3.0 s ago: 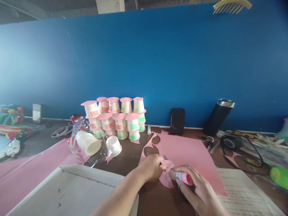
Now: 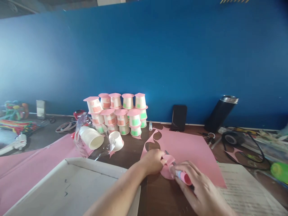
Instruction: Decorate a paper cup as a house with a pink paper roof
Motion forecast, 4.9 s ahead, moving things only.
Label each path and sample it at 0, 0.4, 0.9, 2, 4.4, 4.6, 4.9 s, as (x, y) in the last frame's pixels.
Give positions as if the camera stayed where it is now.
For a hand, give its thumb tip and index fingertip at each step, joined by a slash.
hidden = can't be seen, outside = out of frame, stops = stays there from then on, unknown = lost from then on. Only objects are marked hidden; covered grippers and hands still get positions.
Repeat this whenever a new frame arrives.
pink and white glue tube: (181, 175) (182, 169) (177, 171) (181, 172) (240, 159) stops
right hand: (180, 176)/(175, 170) (179, 171)/(178, 167) (176, 172)/(175, 172) (180, 174)/(176, 169) (241, 158)/(246, 160) (241, 157)/(246, 160) (239, 155)/(249, 159)

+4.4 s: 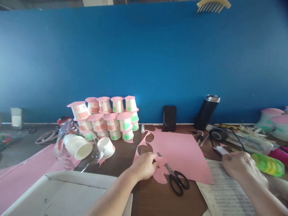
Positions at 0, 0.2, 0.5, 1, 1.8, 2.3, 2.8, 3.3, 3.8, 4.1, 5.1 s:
pink and white glue tube: (225, 153) (224, 153) (224, 153) (233, 158) stops
pink paper circle roof: (160, 168) (160, 168) (160, 168) (161, 164) (175, 159) (175, 158) (176, 158) (177, 158) (176, 158) (176, 159) (180, 161)
left hand: (158, 162)/(156, 166) (158, 162)/(156, 167) (158, 162)/(156, 166) (158, 162)/(156, 167) (164, 150)/(159, 140) (166, 153)/(164, 159) (169, 154)/(168, 163) (170, 155)/(168, 165) (170, 156)/(169, 165) (171, 157)/(170, 165) (179, 163)/(175, 167)
right hand: (226, 152)/(230, 154) (226, 151)/(230, 153) (223, 150)/(232, 152) (182, 159)/(181, 160) (180, 160)/(184, 171) (178, 161)/(181, 169) (177, 160)/(179, 167) (178, 160)/(181, 168) (177, 160)/(181, 168) (178, 160)/(181, 168) (177, 161)/(174, 162)

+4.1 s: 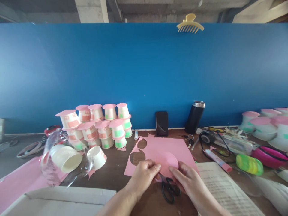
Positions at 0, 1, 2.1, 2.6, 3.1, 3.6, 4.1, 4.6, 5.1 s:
left hand: (162, 163)/(161, 172) (168, 169)/(166, 174) (168, 172)/(165, 178) (166, 168)/(164, 176) (168, 167)/(165, 173) (169, 169)/(168, 175) (167, 167)/(165, 174) (170, 170)/(168, 176) (166, 165)/(165, 172)
right hand: (168, 166)/(172, 174) (168, 167)/(165, 168) (166, 166)/(167, 171) (166, 164)/(168, 172) (167, 163)/(166, 168) (166, 166)/(165, 169) (171, 162)/(165, 165) (167, 166)/(167, 170) (167, 165)/(165, 168)

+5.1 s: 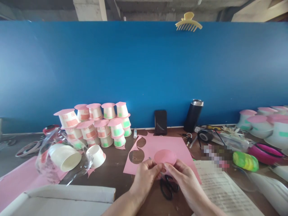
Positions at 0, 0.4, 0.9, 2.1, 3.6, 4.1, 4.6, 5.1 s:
pink and white glue tube: (215, 158) (215, 158) (215, 158) (215, 158) (215, 158) (215, 158) (214, 155) (214, 147)
pink paper circle roof: (165, 158) (172, 151) (189, 155) (170, 164) (161, 165) stops
white paper cup with red drawings: (96, 156) hidden hidden hidden (103, 153) (130, 150) (146, 165) (146, 165)
left hand: (164, 162)/(164, 170) (168, 171)/(166, 167) (169, 170)/(168, 170) (167, 167)/(168, 169) (103, 151)/(99, 147) (126, 152)/(124, 138) (141, 169)/(136, 150) (142, 168)/(137, 150)
right hand: (166, 162)/(164, 165) (171, 158)/(172, 166) (190, 164)/(190, 173) (165, 164)/(166, 167) (181, 157)/(178, 152) (181, 158)/(176, 154) (211, 154)/(214, 150) (213, 148)/(215, 143)

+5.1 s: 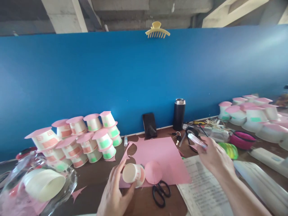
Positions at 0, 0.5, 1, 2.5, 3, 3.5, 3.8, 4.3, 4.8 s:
pink and white glue tube: (198, 143) (175, 152) (161, 169) hidden hidden (157, 182) (155, 175) (156, 172) (157, 171)
white paper cup with red drawings: (134, 175) (137, 186) (139, 185) (141, 186) stops
left hand: (131, 179)/(124, 160) (133, 190)/(132, 166) (147, 200)/(138, 173) (146, 197)/(141, 181) (146, 198)/(141, 181) stops
right hand: (198, 144)/(200, 139) (173, 154)/(173, 148) (159, 170)/(158, 169) unknown

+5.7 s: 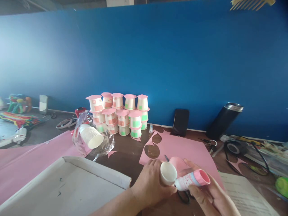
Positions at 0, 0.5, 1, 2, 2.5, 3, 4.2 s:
pink and white glue tube: (192, 180) (192, 179) (193, 177) (196, 172) (196, 171) (202, 171) (200, 178)
white paper cup with red drawings: (168, 175) (169, 174) (169, 175) (170, 176) (170, 176) (173, 180) (171, 174)
left hand: (172, 188)/(168, 171) (173, 189)/(166, 171) (176, 190)/(167, 170) (177, 192)/(168, 171) (177, 192)/(168, 171) (177, 196)/(172, 168) (173, 187)/(170, 168)
right hand: (190, 183)/(183, 161) (190, 181)/(185, 169) unknown

